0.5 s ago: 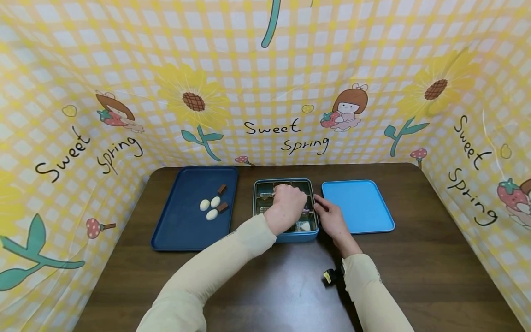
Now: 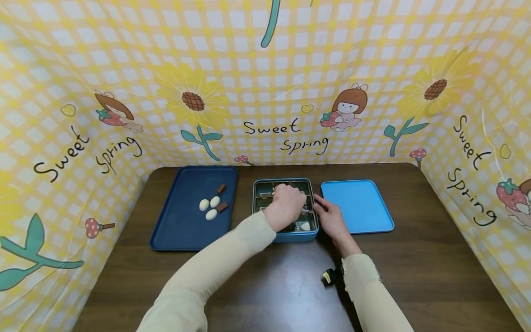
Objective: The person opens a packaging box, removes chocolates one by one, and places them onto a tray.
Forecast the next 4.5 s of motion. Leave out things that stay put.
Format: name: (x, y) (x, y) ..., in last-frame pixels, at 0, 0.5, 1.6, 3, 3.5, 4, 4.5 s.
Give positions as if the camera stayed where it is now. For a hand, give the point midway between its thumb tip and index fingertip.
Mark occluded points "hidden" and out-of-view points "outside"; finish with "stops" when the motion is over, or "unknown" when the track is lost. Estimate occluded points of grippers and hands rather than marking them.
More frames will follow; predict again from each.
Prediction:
pink tongs: (304, 209) (304, 209) (303, 203) (282, 185) (256, 180) (229, 181) (207, 185)
dark chocolate piece: hidden hidden (307, 200) (289, 183) (264, 176) (237, 177) (213, 181)
left hand: (288, 206) (287, 207) (285, 203) (261, 191) (241, 184) (214, 185) (192, 189)

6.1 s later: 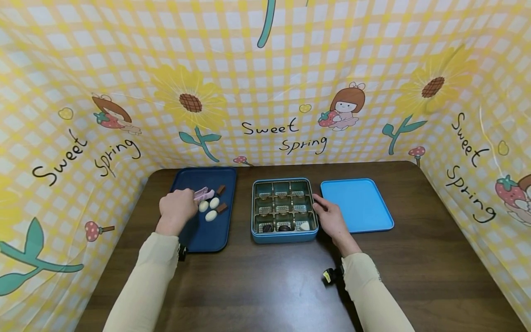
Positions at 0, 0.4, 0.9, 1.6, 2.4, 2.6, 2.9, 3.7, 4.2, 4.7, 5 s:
pink tongs: (202, 195) (199, 187) (211, 179) (253, 216) (264, 226) (265, 227) (265, 226) (261, 222) (253, 208) (240, 194) (231, 192)
dark chocolate piece: (267, 228) (267, 228) (267, 228) (267, 228) (267, 228) (267, 228) (268, 226) (266, 222) (259, 206) (248, 191) (240, 188)
left hand: (187, 200) (184, 193) (197, 183) (239, 216) (244, 227) (245, 227) (245, 226) (238, 224) (234, 211) (224, 197) (216, 196)

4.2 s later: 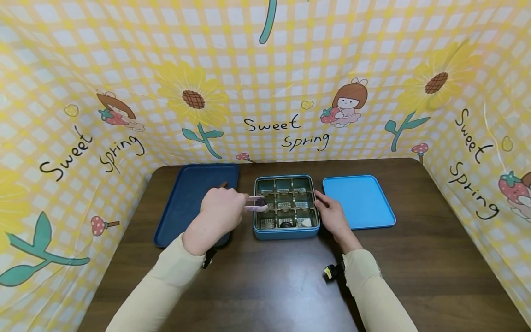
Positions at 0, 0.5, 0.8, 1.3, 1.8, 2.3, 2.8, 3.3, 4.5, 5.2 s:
pink tongs: (255, 204) (242, 190) (233, 188) (222, 191) (203, 194) (187, 205) (190, 214) (192, 215) (223, 189) (275, 214)
dark chocolate piece: (261, 202) (250, 187) (242, 184) (230, 187) (211, 190) (195, 200) (198, 209) (200, 210) hidden (201, 211)
left hand: (236, 207) (226, 193) (219, 192) (207, 193) (189, 197) (175, 210) (176, 220) (178, 219) (208, 192) (260, 212)

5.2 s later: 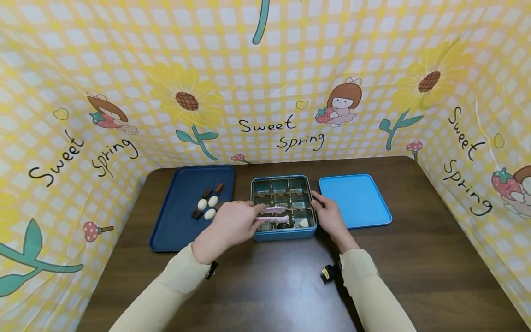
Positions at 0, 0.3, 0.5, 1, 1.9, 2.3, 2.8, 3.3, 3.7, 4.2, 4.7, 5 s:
pink tongs: (272, 215) (276, 218) (276, 220) (279, 221) (282, 223) (282, 223) (279, 219) (277, 216) (272, 213) (265, 207) (246, 198) (228, 195)
dark chocolate piece: (283, 226) (283, 226) (283, 226) (283, 226) (286, 222) (285, 222) (285, 218) (283, 214) (279, 212) (272, 206) (255, 196) (237, 191)
left hand: (257, 214) (260, 216) (259, 218) (259, 222) (265, 220) (264, 220) (259, 216) (254, 216) (250, 215) (246, 210) (228, 202) (212, 198)

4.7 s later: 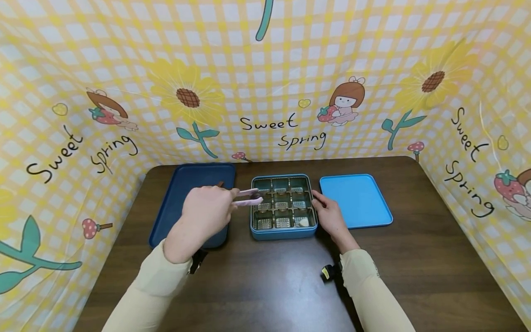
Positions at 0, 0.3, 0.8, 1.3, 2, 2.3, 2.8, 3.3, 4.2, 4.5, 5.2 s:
pink tongs: (247, 197) (229, 193) (198, 202) (188, 217) (190, 223) (190, 223) (192, 201) (257, 195) (298, 219) (303, 221) (306, 221)
dark chocolate piece: (256, 196) (238, 190) (208, 197) (198, 214) (200, 218) stops
left hand: (229, 201) (212, 197) (183, 207) (174, 221) (175, 228) (176, 226) (180, 204) (240, 198) (278, 216) (286, 219) (290, 218)

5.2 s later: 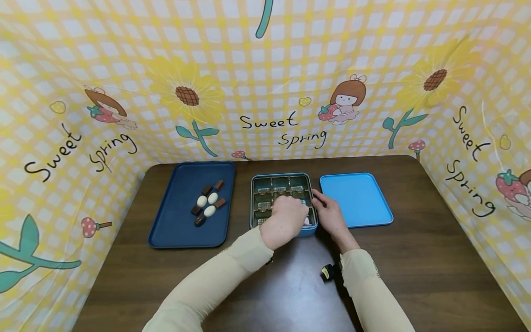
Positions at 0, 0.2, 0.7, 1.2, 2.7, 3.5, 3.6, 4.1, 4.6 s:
pink tongs: (306, 220) (305, 220) (305, 219) (304, 219) (256, 195) (201, 207) (201, 209) (205, 219) (207, 220)
white oval chocolate: (307, 221) (306, 220) (306, 219) (305, 219) (266, 194) (215, 202) (214, 205) (217, 216) (218, 217)
left hand: (290, 217) (291, 216) (290, 216) (288, 214) (240, 199) (188, 210) (187, 213) (192, 222) (194, 223)

